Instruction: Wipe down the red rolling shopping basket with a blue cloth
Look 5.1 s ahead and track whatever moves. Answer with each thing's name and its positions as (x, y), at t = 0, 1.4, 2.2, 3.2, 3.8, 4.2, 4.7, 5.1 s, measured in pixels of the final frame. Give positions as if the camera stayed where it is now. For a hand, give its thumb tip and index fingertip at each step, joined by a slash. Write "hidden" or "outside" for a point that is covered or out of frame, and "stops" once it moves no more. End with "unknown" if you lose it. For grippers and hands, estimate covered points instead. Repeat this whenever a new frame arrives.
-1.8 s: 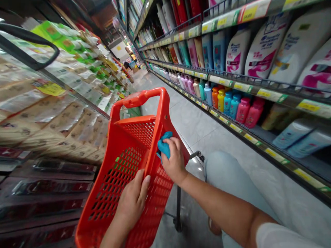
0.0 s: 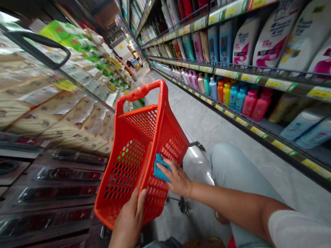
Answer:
red rolling shopping basket: (142, 148) (145, 149) (145, 148) (141, 158) (126, 171) (112, 199) (128, 172) (137, 168)
blue cloth: (161, 169) (168, 173) (159, 211) (173, 210) outside outside (162, 214) (159, 219)
left hand: (144, 191)/(146, 188) (139, 196)/(144, 199) (143, 194)/(148, 198) (128, 232)/(141, 204) outside/(149, 238) outside/(144, 244) (159, 216)/(151, 215) (155, 219)/(149, 217)
right hand: (168, 175)/(158, 160) (174, 180)/(167, 175) (166, 214)/(155, 208) (176, 205)/(170, 196) (169, 237)/(164, 224) (135, 236)/(138, 236) (137, 209)/(159, 200) (148, 208)/(169, 200)

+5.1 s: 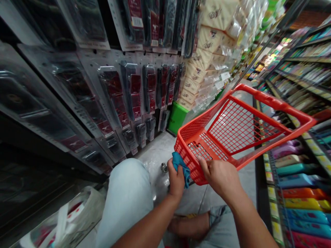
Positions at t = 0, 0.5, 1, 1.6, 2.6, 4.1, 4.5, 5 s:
red rolling shopping basket: (228, 136) (234, 139) (241, 141) (240, 139) (235, 140) (196, 154) (183, 139) (185, 135)
blue cloth: (181, 167) (182, 159) (184, 148) (190, 165) (209, 163) (219, 125) (201, 94) (185, 93)
left hand: (179, 163)/(177, 157) (179, 157)/(175, 151) (183, 149)/(183, 142) (189, 163)/(192, 156) (206, 163)/(206, 154) (166, 103)/(152, 83) (158, 105)/(153, 85) (159, 105)/(154, 86)
right hand: (198, 158)/(208, 174) (206, 170)/(212, 184) (221, 184)/(226, 197) (211, 162)/(206, 163) (225, 180)/(225, 191) (221, 114)/(225, 100) (196, 99)/(194, 98) (183, 99)/(182, 97)

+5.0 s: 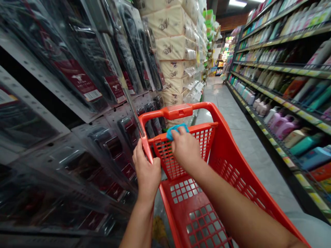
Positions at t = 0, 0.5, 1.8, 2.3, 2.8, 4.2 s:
red rolling shopping basket: (199, 183) (206, 178) hidden hidden (217, 187) (227, 211)
blue cloth: (176, 131) (167, 153) (204, 141) (208, 149) (179, 179) (201, 192)
right hand: (177, 139)/(175, 135) (168, 164)/(161, 159) (206, 144)/(203, 137) (212, 151)/(210, 144) (181, 186)/(176, 184) (202, 191)/(198, 188)

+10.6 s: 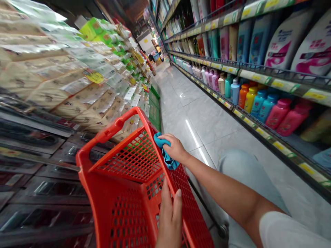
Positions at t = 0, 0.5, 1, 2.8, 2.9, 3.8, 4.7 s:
red rolling shopping basket: (141, 187) (144, 181) (142, 182) (146, 205) (145, 196) (145, 181) (139, 179)
blue cloth: (165, 149) (177, 151) hidden (195, 192) (194, 189) (189, 165) (192, 177)
left hand: (175, 193)/(166, 177) (176, 197)/(167, 180) (174, 199)/(164, 180) (186, 193)/(181, 172) (185, 197)/(180, 174) (162, 216)/(163, 192) (158, 170)/(157, 180)
right hand: (167, 147)/(160, 141) (176, 149)/(169, 143) unknown

